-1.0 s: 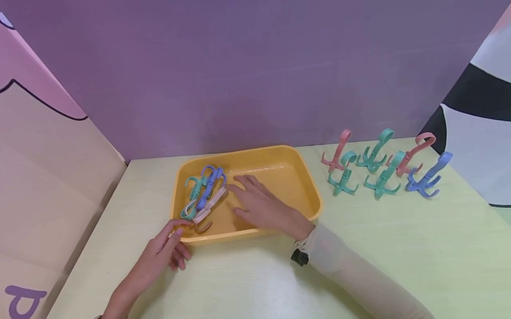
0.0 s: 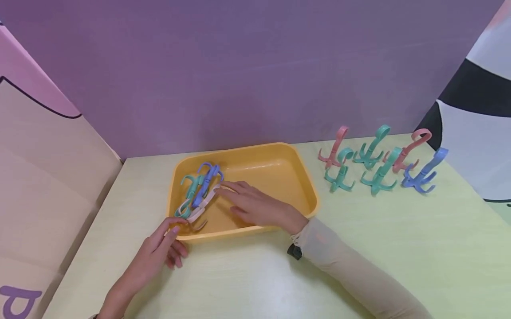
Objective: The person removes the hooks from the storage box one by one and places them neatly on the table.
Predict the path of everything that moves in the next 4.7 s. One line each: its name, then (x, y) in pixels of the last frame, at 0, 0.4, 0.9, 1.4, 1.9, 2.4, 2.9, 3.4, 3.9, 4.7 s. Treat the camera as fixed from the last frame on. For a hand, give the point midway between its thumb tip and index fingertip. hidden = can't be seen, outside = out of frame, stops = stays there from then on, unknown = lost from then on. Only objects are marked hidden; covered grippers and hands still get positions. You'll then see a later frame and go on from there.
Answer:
pale pink plastic hook: (204, 204) (202, 206) (203, 203) (200, 204) (208, 210) (222, 211) (242, 195) (234, 180) (257, 177) (254, 174)
green plastic hook: (191, 191) (191, 191) (191, 191) (191, 191) (191, 191) (191, 191) (203, 194) (208, 195) (222, 197) (250, 199)
blue plastic hook: (205, 184) (205, 184) (205, 184) (205, 184) (205, 184) (205, 184) (209, 182) (217, 178) stops
right hand: (234, 200) (235, 198) (237, 194) (227, 193) (239, 201) (247, 206) (259, 188) (255, 183) (264, 175) (264, 169)

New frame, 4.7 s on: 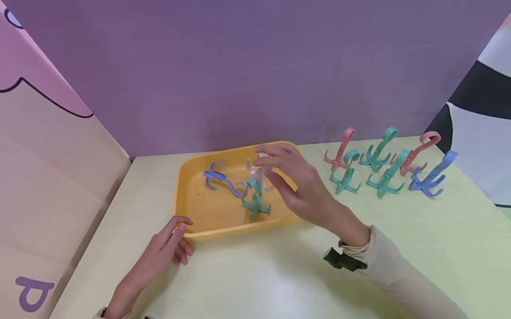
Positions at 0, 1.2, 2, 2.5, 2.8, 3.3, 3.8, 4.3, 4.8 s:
pale pink plastic hook: (259, 175) (295, 166) hidden (367, 186) (366, 191) (365, 200) stops
right hand: (269, 170) (304, 148) (345, 161) (371, 163) (370, 170) (366, 181) (364, 182) (359, 178) (320, 184)

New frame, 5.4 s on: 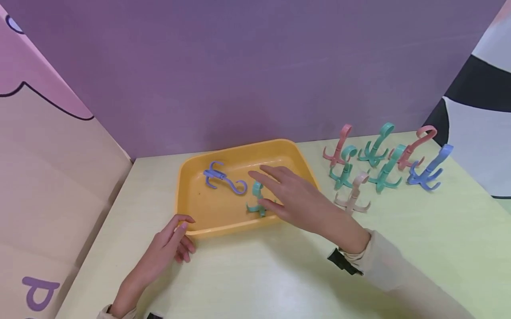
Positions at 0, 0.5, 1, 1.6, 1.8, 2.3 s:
green plastic hook: (259, 201) (259, 203) (265, 201) (280, 184) (287, 178) hidden
right hand: (266, 188) (266, 193) (274, 189) (292, 172) (299, 165) unknown

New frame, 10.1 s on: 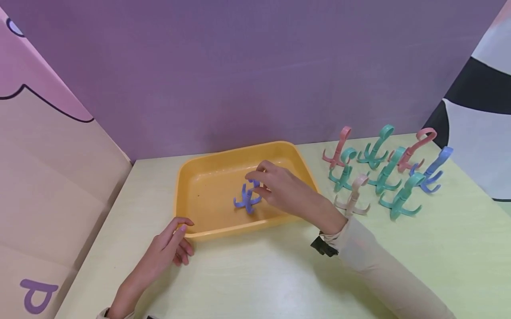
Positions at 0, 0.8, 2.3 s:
right hand: (260, 184) (248, 190) unknown

